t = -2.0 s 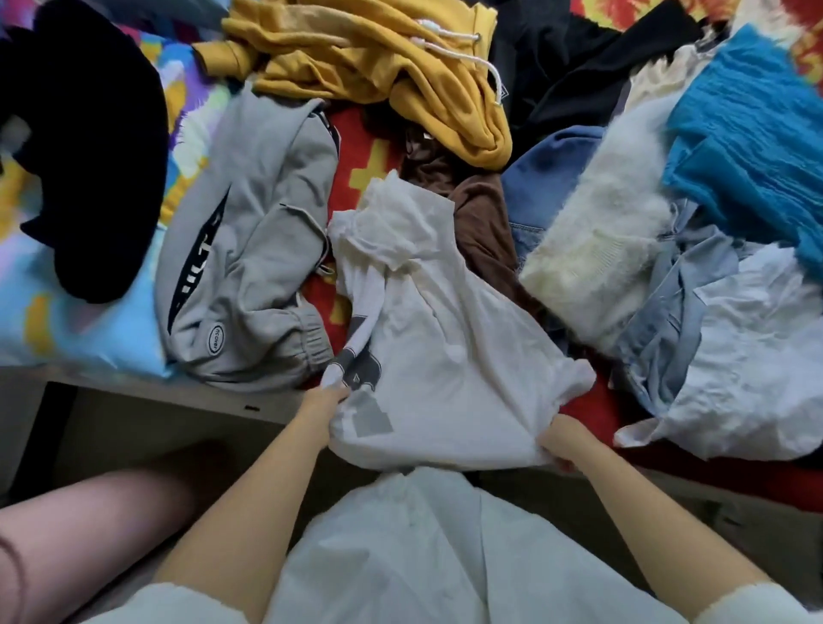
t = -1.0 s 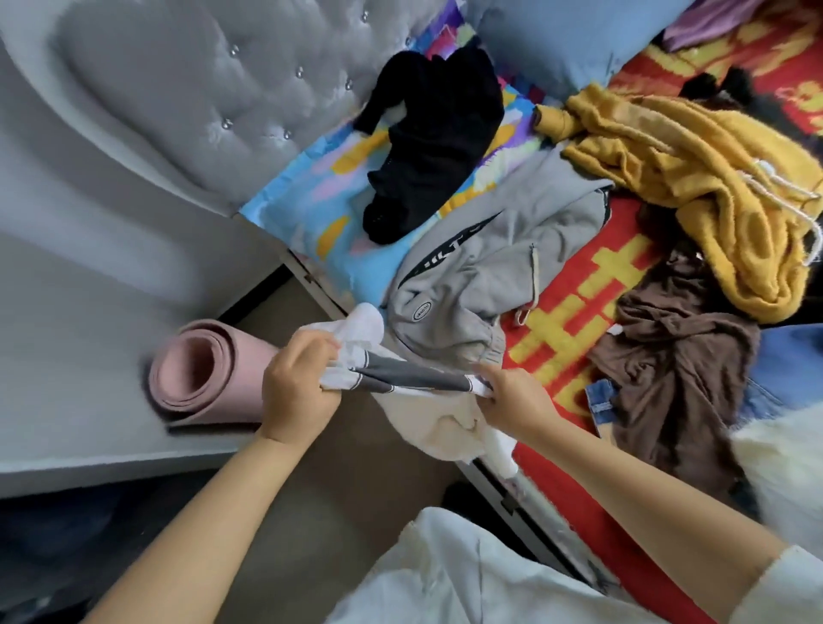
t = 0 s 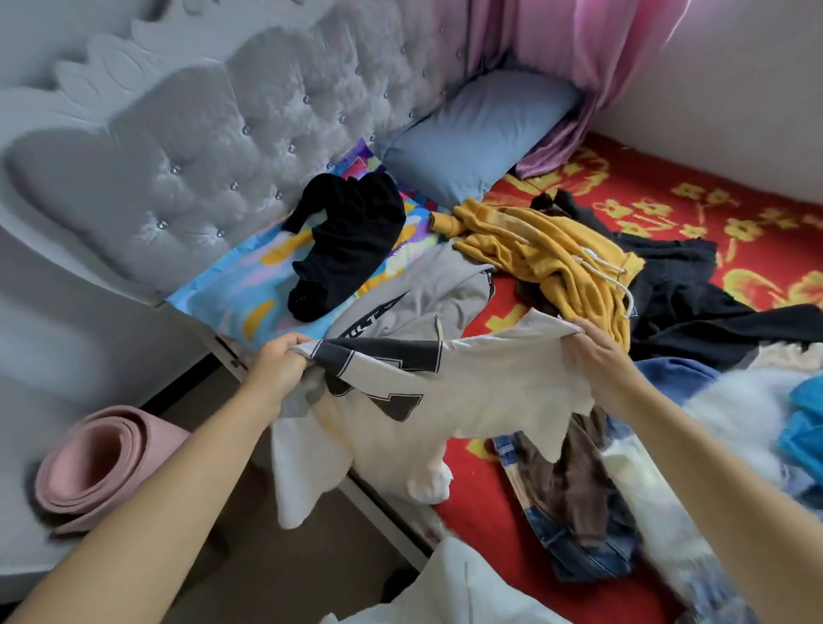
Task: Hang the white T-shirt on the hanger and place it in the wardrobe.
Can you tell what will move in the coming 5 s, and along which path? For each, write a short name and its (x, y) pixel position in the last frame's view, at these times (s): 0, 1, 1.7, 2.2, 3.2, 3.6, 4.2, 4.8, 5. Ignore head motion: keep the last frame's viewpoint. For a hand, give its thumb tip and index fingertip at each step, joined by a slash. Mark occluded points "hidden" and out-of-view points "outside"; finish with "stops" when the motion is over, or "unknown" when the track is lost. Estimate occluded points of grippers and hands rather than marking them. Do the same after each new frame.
white T-shirt with black letter print: (411, 392) (512, 306) (482, 391) (556, 388) (300, 497) outside hidden hidden hidden
left hand: (306, 356)/(320, 350) (497, 408)/(506, 353) (590, 280)/(594, 291) (482, 308)/(450, 328) (123, 465)/(63, 447) unknown
right hand: (562, 334)/(547, 339) (718, 141)/(684, 97) (535, 351)/(532, 310) (621, 309)/(599, 301) (389, 386)/(392, 390) outside unknown

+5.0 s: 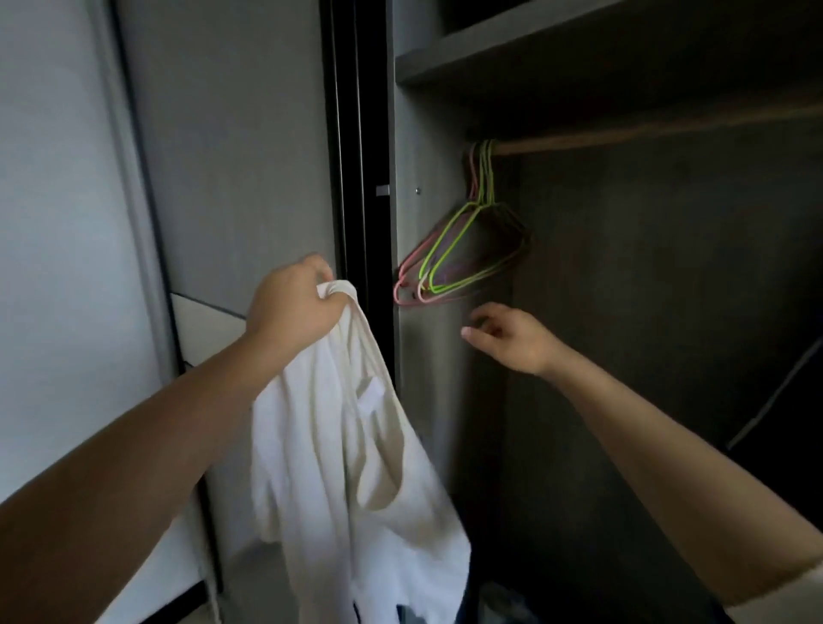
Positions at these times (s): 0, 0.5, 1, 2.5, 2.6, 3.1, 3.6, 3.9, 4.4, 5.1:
white T-shirt with black letter print: (354, 476) (298, 369) (325, 361) outside outside outside outside hidden hidden hidden
lime green hanger: (476, 244) (471, 242) (502, 221) (714, 418) (720, 427) outside hidden hidden hidden hidden
left hand: (335, 280)/(327, 275) (345, 247)/(363, 220) (351, 251)/(360, 222) (342, 383)/(350, 386) (340, 395)/(349, 402) (400, 458)/(418, 461) outside unknown
right hand: (459, 329)/(465, 319) (457, 218)/(461, 237) (485, 215)/(499, 217) (525, 403)/(515, 407) (536, 455)/(523, 455) outside unknown

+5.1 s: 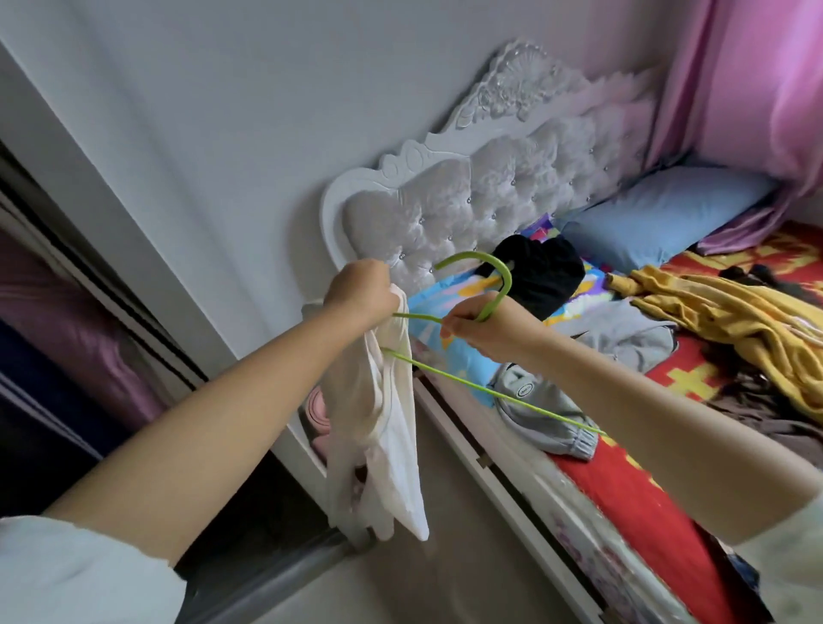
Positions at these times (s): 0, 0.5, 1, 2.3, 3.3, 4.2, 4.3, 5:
white T-shirt with black letter print: (373, 418) (379, 447) (359, 434) (327, 397) (284, 470) (232, 457) (233, 448) outside
lime green hanger: (457, 347) (447, 342) (414, 217) (278, 231) (156, 243) (165, 274) (141, 261) outside
left hand: (380, 288)/(375, 285) (374, 321)/(345, 315) (317, 204)/(293, 214) (215, 236)/(195, 292) (24, 234)/(31, 298) (18, 295)/(16, 356) outside outside
right hand: (449, 321)/(441, 339) (468, 278)/(470, 288) (421, 376)/(409, 343) (416, 276)/(390, 273) (383, 256)/(446, 302) (300, 246)/(346, 260) (285, 238)/(336, 246) outside

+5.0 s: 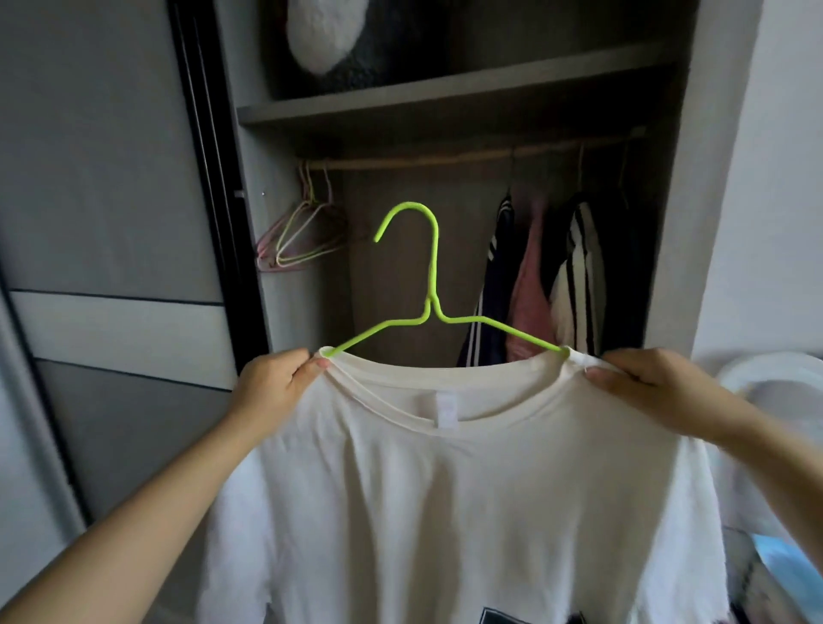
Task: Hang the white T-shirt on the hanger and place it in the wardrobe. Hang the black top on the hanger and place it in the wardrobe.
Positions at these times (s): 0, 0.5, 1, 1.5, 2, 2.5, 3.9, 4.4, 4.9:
white T-shirt with black letter print: (463, 508) (393, 350) (424, 284) (447, 274) (443, 270) (441, 280) (367, 260) stops
lime green hanger: (433, 332) (437, 229) (459, 186) (480, 203) (477, 203) (479, 205) hidden (466, 203) (466, 203)
pale pink hanger: (315, 232) (315, 232) (315, 232) (315, 232) (315, 232) (315, 232) (300, 230) (311, 226) (334, 227)
left hand: (333, 350)/(289, 382) (332, 294)/(332, 285) (372, 225)/(369, 213) (421, 191)/(413, 158) (421, 196)/(415, 159) (474, 207)/(475, 222) (242, 245)/(235, 246) (243, 244)/(238, 244) (251, 245)/(248, 250)
right hand: (570, 364)/(628, 394) (486, 268)/(479, 276) (471, 220)/(463, 225) (492, 234)/(482, 241) (482, 230)/(482, 234) (470, 235)/(477, 241) (291, 231)/(289, 240) (307, 236)/(298, 231) (344, 251)/(338, 260)

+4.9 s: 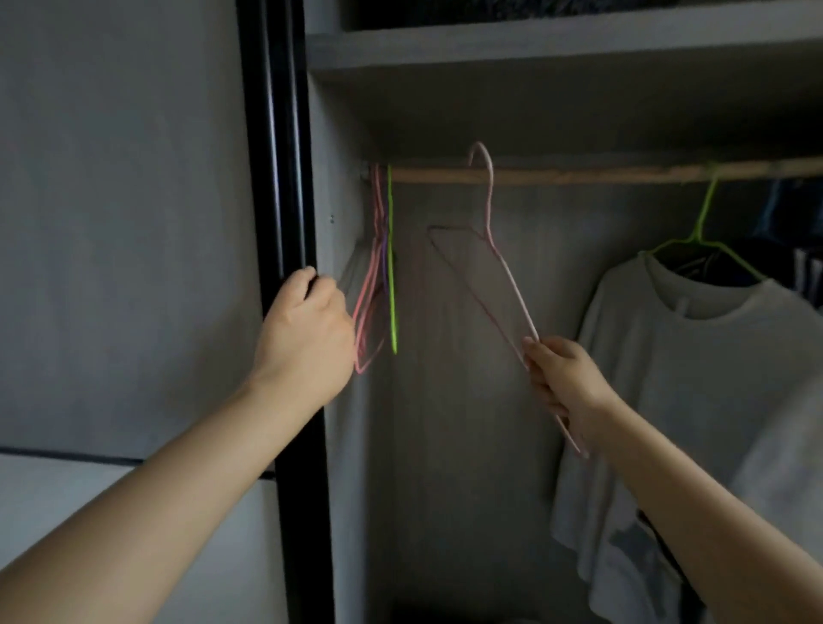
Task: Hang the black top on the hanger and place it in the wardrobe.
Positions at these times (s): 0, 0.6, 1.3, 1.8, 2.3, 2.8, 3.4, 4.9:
pale pink hanger: (499, 289) hidden hidden hidden hidden hidden outside hidden
left hand: (341, 332)/(329, 342) outside unknown

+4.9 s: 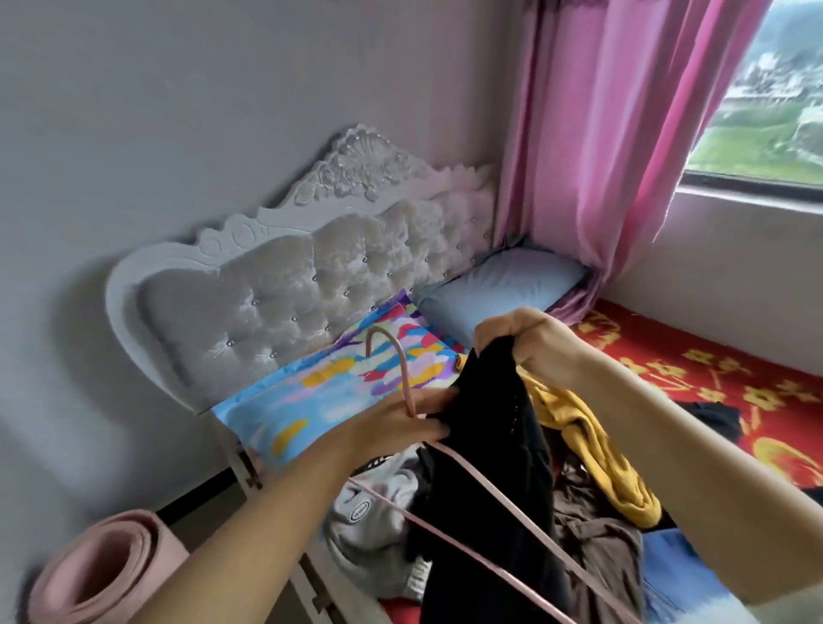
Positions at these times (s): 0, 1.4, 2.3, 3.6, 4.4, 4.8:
pale pink hanger: (418, 476) outside outside outside outside outside
black long-sleeved top: (489, 495) outside outside outside outside outside
left hand: (444, 437)/(475, 410) outside outside outside outside outside
right hand: (517, 374)/(489, 376) outside outside outside outside outside

